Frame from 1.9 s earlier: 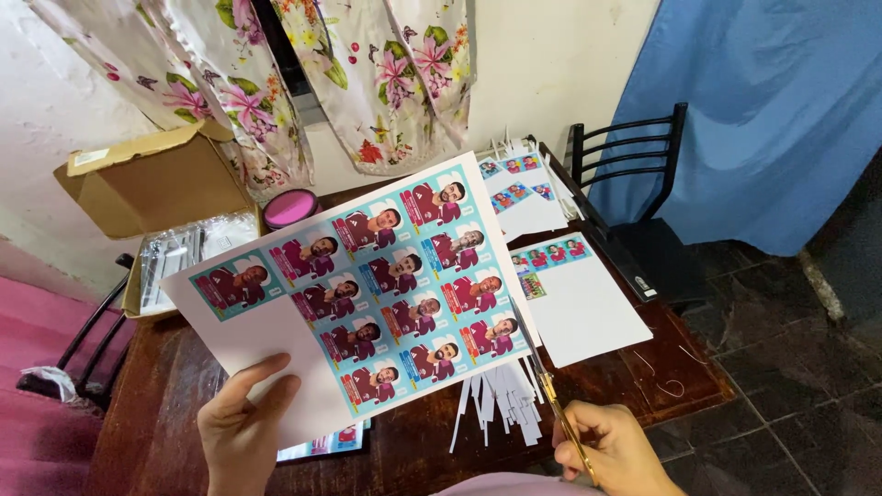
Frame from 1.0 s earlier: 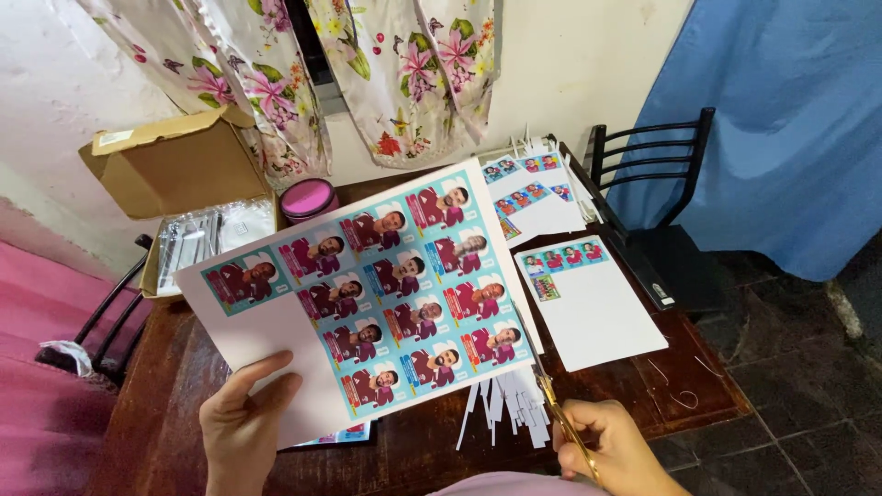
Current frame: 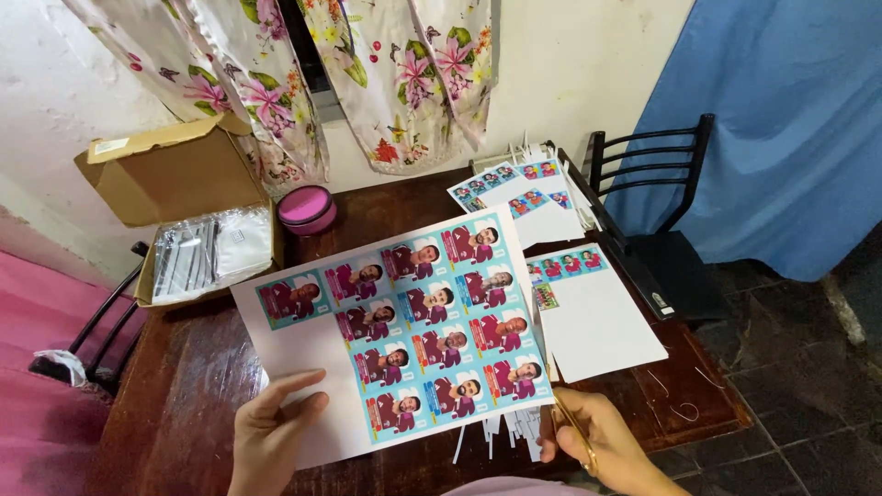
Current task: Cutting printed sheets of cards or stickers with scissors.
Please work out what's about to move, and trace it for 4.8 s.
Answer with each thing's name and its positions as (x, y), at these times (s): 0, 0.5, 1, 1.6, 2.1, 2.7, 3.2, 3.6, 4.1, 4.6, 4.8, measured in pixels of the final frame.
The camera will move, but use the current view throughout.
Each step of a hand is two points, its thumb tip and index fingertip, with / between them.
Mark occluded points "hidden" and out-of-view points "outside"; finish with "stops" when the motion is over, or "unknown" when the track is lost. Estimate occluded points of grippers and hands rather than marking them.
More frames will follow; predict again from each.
sticker sheet of maroon-shirted footballers: (408, 335) (401, 337) (402, 338) (399, 336) (396, 337) (397, 338) (402, 366) (400, 362) (396, 357) (397, 369) (396, 370)
gold-handled scissors: (551, 375) (553, 382) (552, 385) (552, 385) (551, 385) (548, 387) (543, 372) (541, 364) (538, 358) (531, 356) (528, 353)
left hand: (319, 404)/(316, 377) (315, 404)/(312, 382) (316, 401)/(314, 379) (312, 405)/(310, 383) (312, 407)/(308, 385) (312, 409)/(308, 386) (319, 425)/(316, 403) (320, 420)/(317, 400) (318, 419)/(315, 399) (316, 429)/(317, 409) (315, 430)/(315, 409)
right hand: (567, 433)/(535, 432) (559, 443)/(554, 441) (573, 451)/(533, 424) (548, 450)/(550, 441) (543, 445)/(559, 447) (541, 443)/(559, 445) (537, 428)/(534, 417) (535, 420)/(538, 417) (527, 413)/(536, 414) (520, 414)/(532, 412) (515, 409)/(532, 411)

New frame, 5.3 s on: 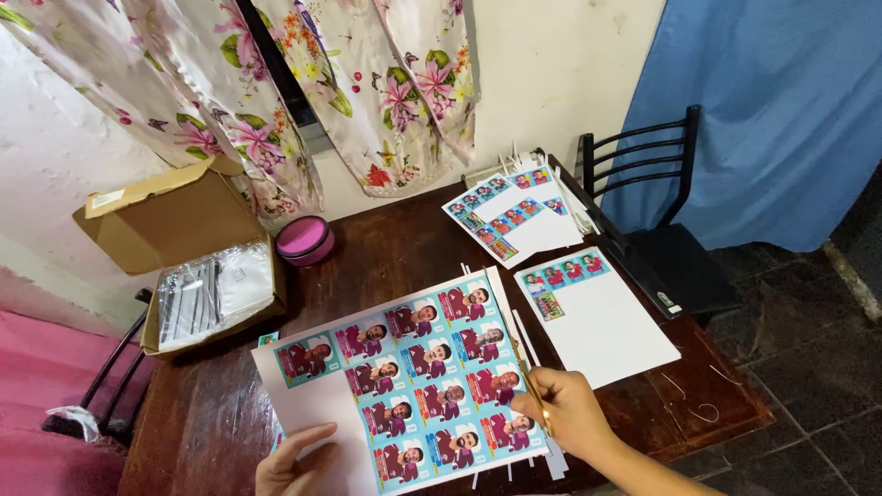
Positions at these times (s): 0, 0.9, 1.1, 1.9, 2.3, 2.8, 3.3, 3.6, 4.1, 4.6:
sticker sheet of maroon-shirted footballers: (404, 386) (432, 341) (419, 311) (332, 284) (340, 281) stops
gold-handled scissors: (521, 355) (519, 254) (533, 235) (511, 393) stops
left hand: (329, 455)/(331, 432) (294, 359)/(294, 343) (367, 408)/(363, 385) (323, 398)/(307, 369) (329, 397)/(315, 369) stops
right hand: (510, 402)/(534, 413) (506, 311)/(525, 304) (504, 299)/(519, 296) (538, 464)/(536, 460) (535, 464)/(535, 464) (534, 473)/(530, 465) stops

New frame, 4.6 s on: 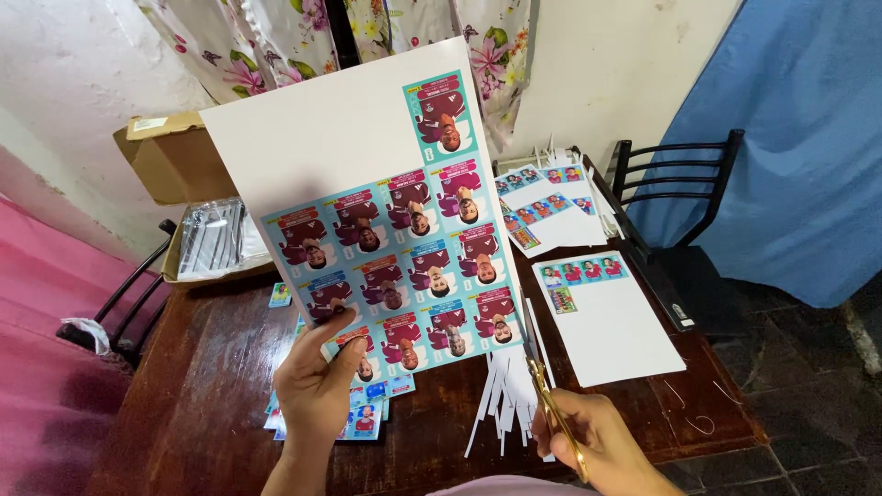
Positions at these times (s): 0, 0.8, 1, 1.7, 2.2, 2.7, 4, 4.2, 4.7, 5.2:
sticker sheet of maroon-shirted footballers: (384, 234) (382, 232) (386, 234) (413, 276) (408, 279) (407, 283) (428, 306) (429, 306) (451, 328) (448, 329)
gold-handled scissors: (535, 368) (536, 369) (536, 367) (541, 366) (539, 356) (537, 356) (545, 340) (546, 340) (559, 319) (555, 320)
left hand: (360, 345)/(349, 317) (360, 346)/(349, 318) (362, 347)/(351, 318) (376, 366)/(369, 337) (378, 371)/(371, 344) (376, 372)/(371, 346) (389, 395)/(385, 367) (391, 395)/(386, 367) (401, 414)/(399, 385) (399, 414)/(398, 386)
right hand: (554, 439)/(542, 440) (539, 437)/(546, 438) (537, 436)/(545, 436) (545, 425)/(543, 429) (536, 423)/(543, 426) (527, 419)/(542, 424) (532, 397)/(551, 404) (532, 396)/(553, 403) (558, 369)/(537, 366) (540, 365)/(535, 362)

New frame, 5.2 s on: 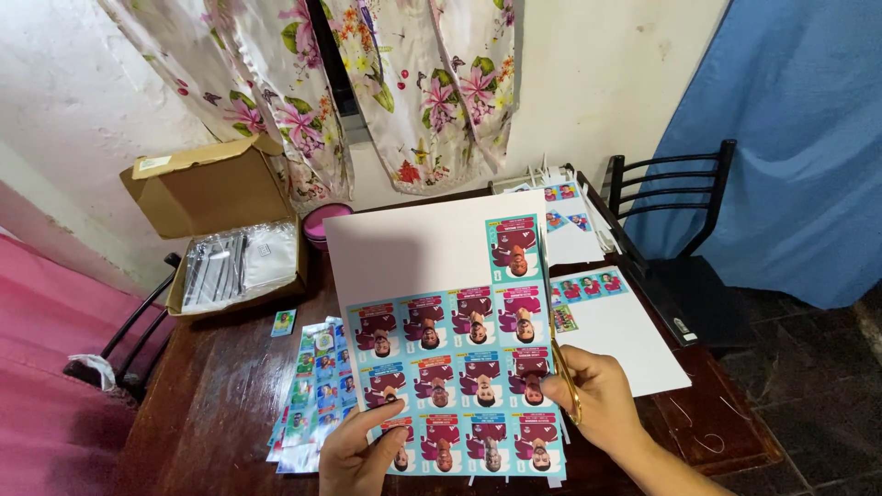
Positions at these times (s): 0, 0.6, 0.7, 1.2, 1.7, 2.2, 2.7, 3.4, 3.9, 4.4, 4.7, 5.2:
sticker sheet of maroon-shirted footballers: (448, 347) (450, 350) (449, 354) (444, 353) (438, 353) (440, 368) (433, 295) (388, 264) (399, 283) stops
gold-handled scissors: (553, 335) (552, 330) (550, 328) (535, 320) (517, 299) (554, 233) (576, 229) (530, 389) stops
left hand: (402, 435)/(399, 407) (400, 437)/(399, 409) (402, 442)/(400, 415) (400, 438)/(399, 410) (397, 426)/(397, 399) (358, 386)/(368, 378) (363, 373)/(361, 352) (349, 368)/(337, 337) (359, 389)/(346, 359) stops
right hand: (539, 381)/(535, 378) (535, 374)/(533, 375) (535, 367)/(531, 366) (519, 356)/(526, 364) (507, 337)/(519, 353) (540, 290)/(541, 279) (547, 292)/(545, 275) (559, 463)/(556, 462) (544, 466)/(541, 458) (547, 463)/(536, 453) (547, 468)/(538, 452) (538, 468)/(547, 464)

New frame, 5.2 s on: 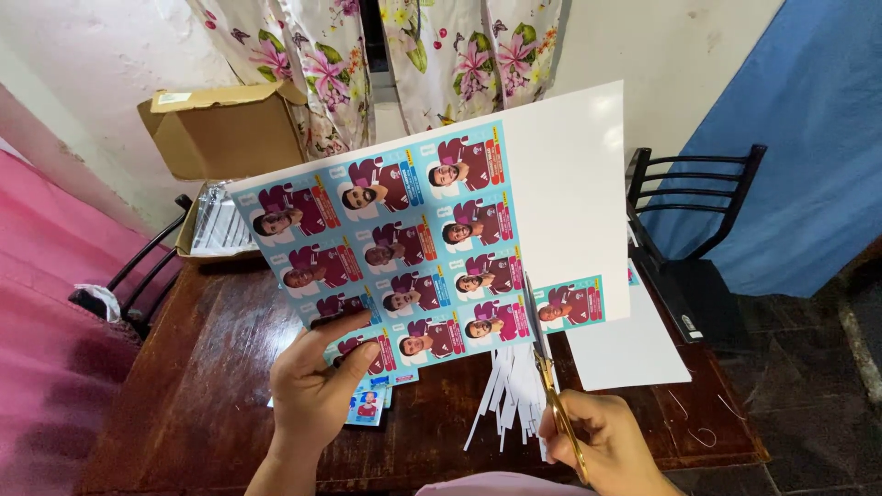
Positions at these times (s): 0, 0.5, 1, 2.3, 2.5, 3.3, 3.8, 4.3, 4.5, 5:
sticker sheet of maroon-shirted footballers: (420, 248) (417, 243) (411, 260) (430, 294) (428, 295) (446, 315) (451, 310) (459, 299) (470, 281) (513, 226)
gold-handled scissors: (542, 362) (539, 354) (536, 359) (539, 349) (537, 347) (549, 329) (552, 320) (559, 304) (567, 280) (572, 232)
white offcut with one sticker: hidden hidden hidden (562, 256) (561, 254) (576, 270) (578, 264) (578, 255) (581, 245) (574, 233)
left hand: (374, 350)/(366, 320) (372, 346)/(362, 313) (363, 354)/(354, 322) (381, 388)/(373, 360) (380, 388)/(373, 360) (399, 399)/(397, 368) (406, 390)/(404, 360) (424, 372)/(420, 345) (435, 346)/(433, 320) (487, 264)/(489, 245)
right hand: (545, 443)/(552, 441) (538, 433)/(552, 435) (570, 433)/(559, 441) (530, 418)/(544, 421) (529, 415)/(542, 419) (547, 387)/(535, 379) (545, 382)/(539, 370) (549, 357)/(554, 359) (559, 323)/(556, 328) (558, 252)/(571, 271)

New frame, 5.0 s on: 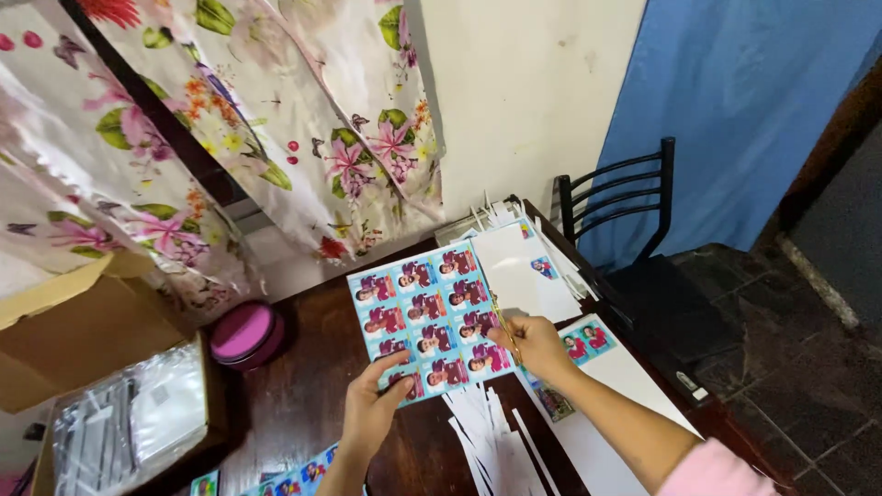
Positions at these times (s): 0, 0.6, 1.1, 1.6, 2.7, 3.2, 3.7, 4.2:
sticker sheet of maroon-shirted footballers: (430, 322) (429, 410) (390, 441) (319, 462) (300, 457) (302, 461) stops
gold-handled scissors: (496, 306) (503, 296) (507, 350) outside outside stops
left hand: (412, 380)/(409, 354) (362, 439)/(369, 429) outside outside outside outside stops
right hand: (488, 335)/(509, 351) (500, 361)/(507, 345) (501, 444)/(495, 428) outside outside stops

